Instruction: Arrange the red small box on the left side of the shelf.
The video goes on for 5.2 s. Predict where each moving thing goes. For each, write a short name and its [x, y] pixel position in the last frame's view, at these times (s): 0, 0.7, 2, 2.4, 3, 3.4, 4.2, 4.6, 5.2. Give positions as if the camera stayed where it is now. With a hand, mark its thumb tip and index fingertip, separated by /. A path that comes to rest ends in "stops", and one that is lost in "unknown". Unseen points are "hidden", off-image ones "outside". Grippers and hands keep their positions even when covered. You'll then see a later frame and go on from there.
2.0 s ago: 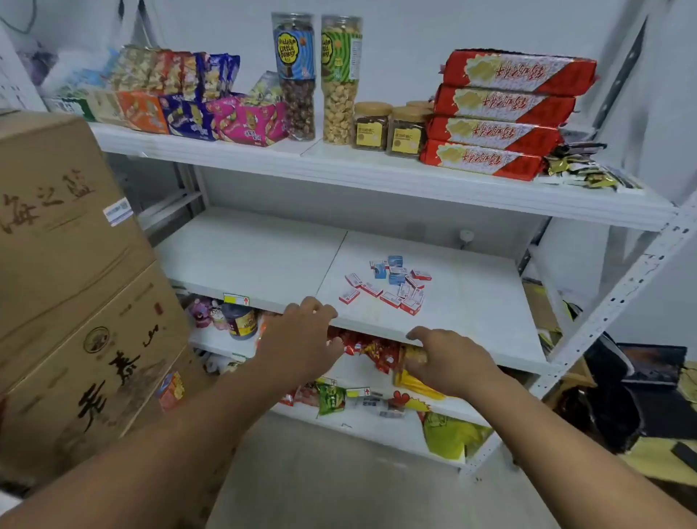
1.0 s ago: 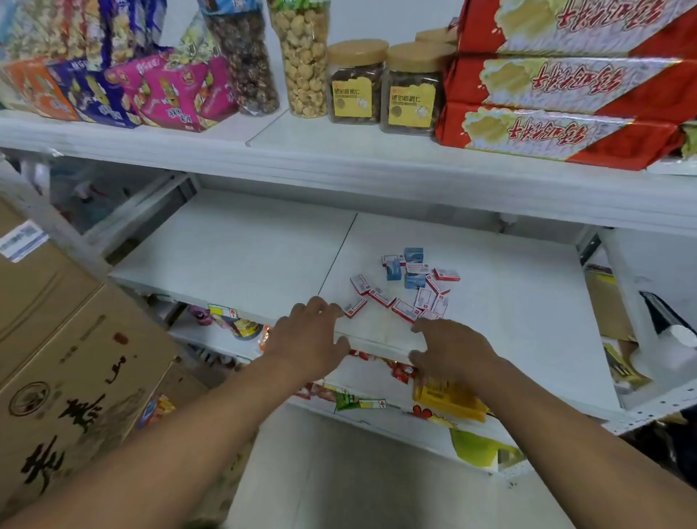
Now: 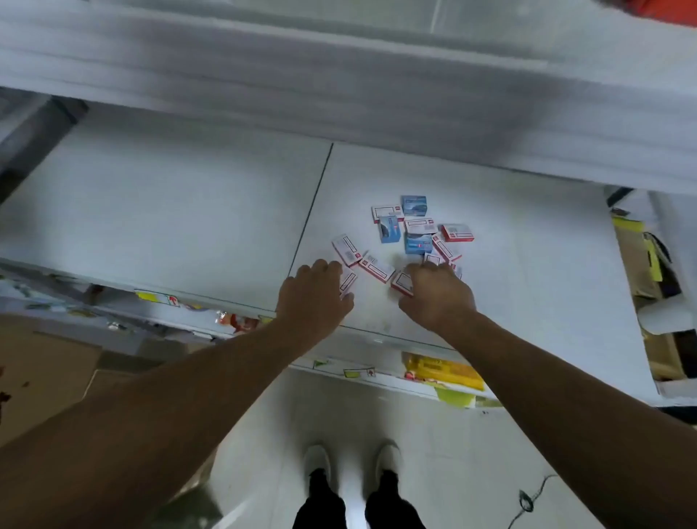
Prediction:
small red and white box: [347, 282] [332, 285] [107, 362] [85, 345] [131, 286] [188, 263] [265, 254] [258, 253] [258, 253]
small red and white box: [402, 284] [393, 272] [197, 343] [177, 310] [204, 281] [239, 276] [270, 297] [252, 281] [241, 281]
left hand: [354, 289]/[337, 272] [330, 291]/[317, 283] [106, 379]/[99, 352] [83, 362]/[74, 337] [131, 298]/[124, 283] [185, 267]/[185, 248] [266, 260]/[269, 252] [224, 275]/[221, 243] [211, 305]/[212, 273]
right hand: [400, 299]/[406, 272] [399, 283]/[405, 263] [198, 355]/[200, 338] [187, 326]/[179, 306] [210, 285]/[207, 273] [244, 282]/[246, 270] [267, 300]/[275, 286] [258, 286]/[262, 268] [252, 286]/[259, 276]

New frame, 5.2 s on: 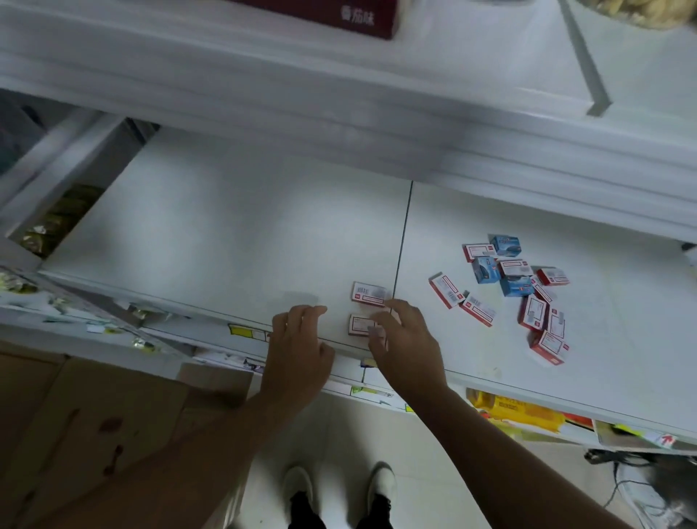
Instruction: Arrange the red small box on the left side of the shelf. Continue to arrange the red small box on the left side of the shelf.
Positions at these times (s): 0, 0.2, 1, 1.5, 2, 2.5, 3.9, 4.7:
small red and white box: [368, 293] [368, 293] [369, 287] [369, 264] [364, 259] stops
small red and white box: [363, 325] [367, 326] [369, 306] [368, 280] [363, 276] stops
left hand: [323, 347]/[324, 312] [338, 327]/[331, 306] [353, 284]/[355, 284] [350, 254]/[363, 261] [343, 252]/[340, 253] [355, 286]/[345, 261] [580, 484]/[555, 423] outside/[658, 504]
right hand: [372, 330]/[375, 319] [397, 328]/[398, 315] [393, 290]/[380, 283] [387, 259]/[373, 260] [386, 261]/[380, 262] [401, 293]/[409, 270] [628, 518]/[642, 465] outside

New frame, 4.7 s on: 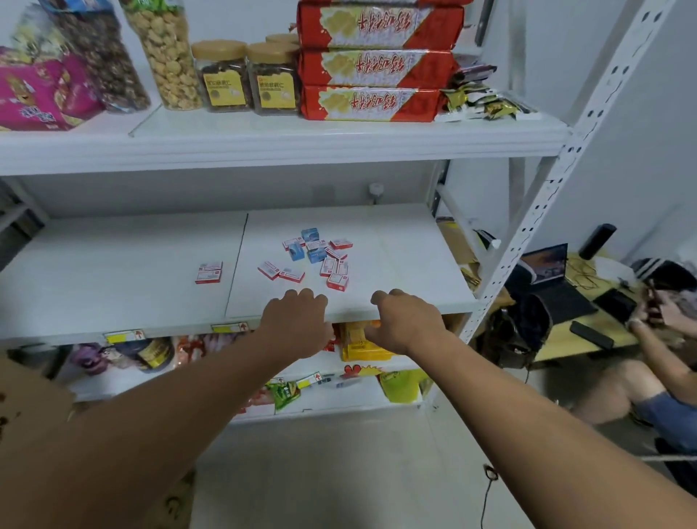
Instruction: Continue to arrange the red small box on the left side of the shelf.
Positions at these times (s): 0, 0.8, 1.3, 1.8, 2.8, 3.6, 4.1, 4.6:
small red and white box: [291, 275] [291, 275] [291, 275] [291, 275] [300, 275] [302, 273] [234, 322] [129, 429]
small red and white box: [342, 267] [342, 267] [342, 267] [342, 267] [348, 273] [358, 262] [275, 300] [199, 380]
left hand: [328, 321]/[318, 304] [313, 301]/[303, 283] [298, 291]/[293, 275] [306, 283]/[297, 266] [291, 282]/[293, 264] [301, 275]/[295, 262] [238, 333]/[224, 323] [140, 437]/[110, 431]
right hand: [366, 326]/[374, 299] [355, 311]/[350, 283] [345, 293]/[334, 264] [361, 273]/[347, 253] [357, 272]/[339, 262] [362, 264]/[358, 255] [286, 301]/[268, 294] [213, 383]/[201, 379]

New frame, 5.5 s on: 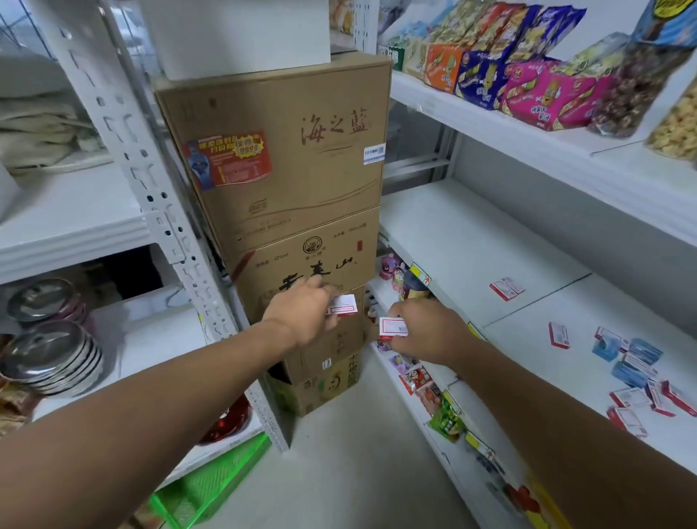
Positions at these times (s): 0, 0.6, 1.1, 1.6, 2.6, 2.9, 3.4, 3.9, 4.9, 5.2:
small red and white box: [342, 304] [399, 277] [438, 269] [470, 281] [492, 295] [487, 290] [487, 290] [487, 290] [512, 282] [510, 283]
small red and white box: [393, 326] [435, 299] [465, 300] [488, 323] [490, 327] [485, 312] [470, 308] [474, 304] [505, 289] [502, 287]
left hand: [335, 315]/[337, 296] [391, 285]/[390, 273] [428, 273]/[432, 266] [463, 279]/[471, 272] [483, 294]/[494, 287] [473, 285]/[482, 278] [448, 292]/[455, 291] [469, 279]/[472, 280] [507, 260]/[515, 271] [507, 257]/[498, 264]
right hand: [394, 337]/[398, 329] [437, 303]/[439, 291] [461, 300]/[467, 291] [479, 319]/[488, 314] [487, 319]/[494, 313] [484, 305]/[493, 297] [469, 302]/[479, 294] [488, 293]/[492, 288] [520, 272]/[517, 268] [512, 273]/[524, 270]

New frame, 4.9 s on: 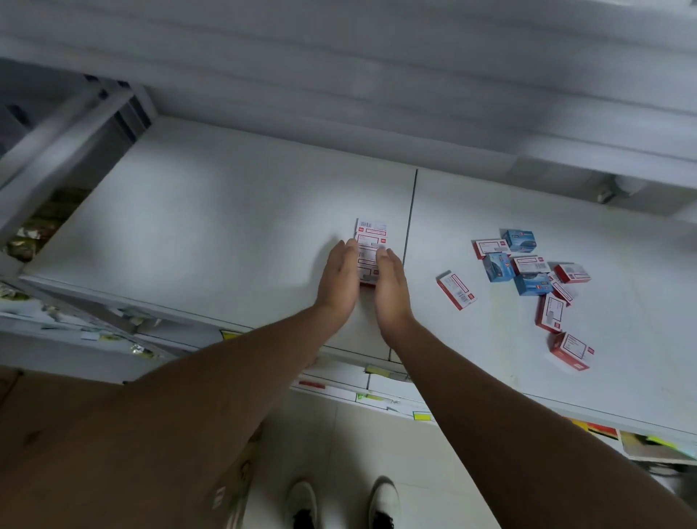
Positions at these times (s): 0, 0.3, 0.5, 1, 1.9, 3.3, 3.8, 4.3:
left hand: [352, 245]/[367, 246] [355, 248]/[341, 252] [346, 265]/[328, 253] [365, 309]/[340, 267] outside/[598, 446] outside [649, 490]/[615, 420] [604, 404]/[585, 350]
right hand: [382, 254]/[371, 248] [381, 273]/[387, 251] [392, 277]/[396, 261] [426, 313]/[427, 281] outside outside outside outside/[666, 369]

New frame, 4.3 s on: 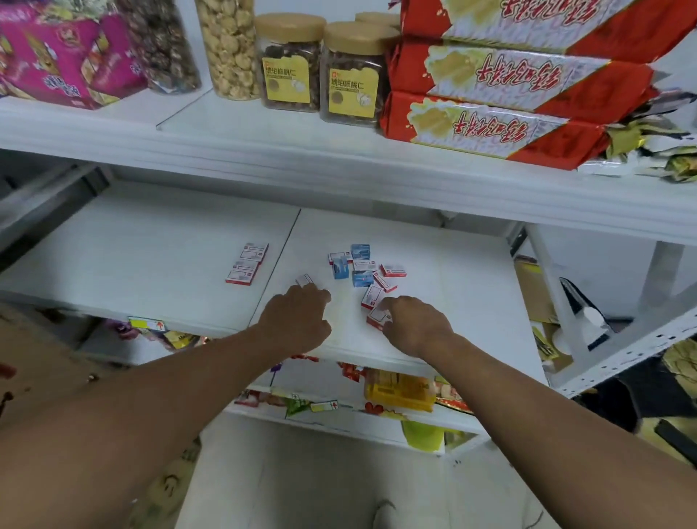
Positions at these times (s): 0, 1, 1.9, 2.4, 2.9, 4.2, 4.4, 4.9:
small red and white box: [306, 280] [308, 284] [304, 305] [230, 331] [124, 443] outside outside outside
small red and white box: [372, 296] [370, 302] [352, 293] [289, 311] [208, 384] [65, 473] [79, 460] [83, 429]
left hand: [325, 319]/[327, 293] [303, 307]/[310, 294] [304, 301]/[304, 283] [246, 335]/[228, 318] [140, 459]/[117, 433] outside outside outside
right hand: [384, 324]/[378, 303] [383, 305]/[364, 292] [356, 298]/[348, 280] [297, 320]/[281, 301] [219, 401]/[200, 383] [79, 493]/[39, 482] [94, 472]/[56, 468] [84, 450]/[69, 433]

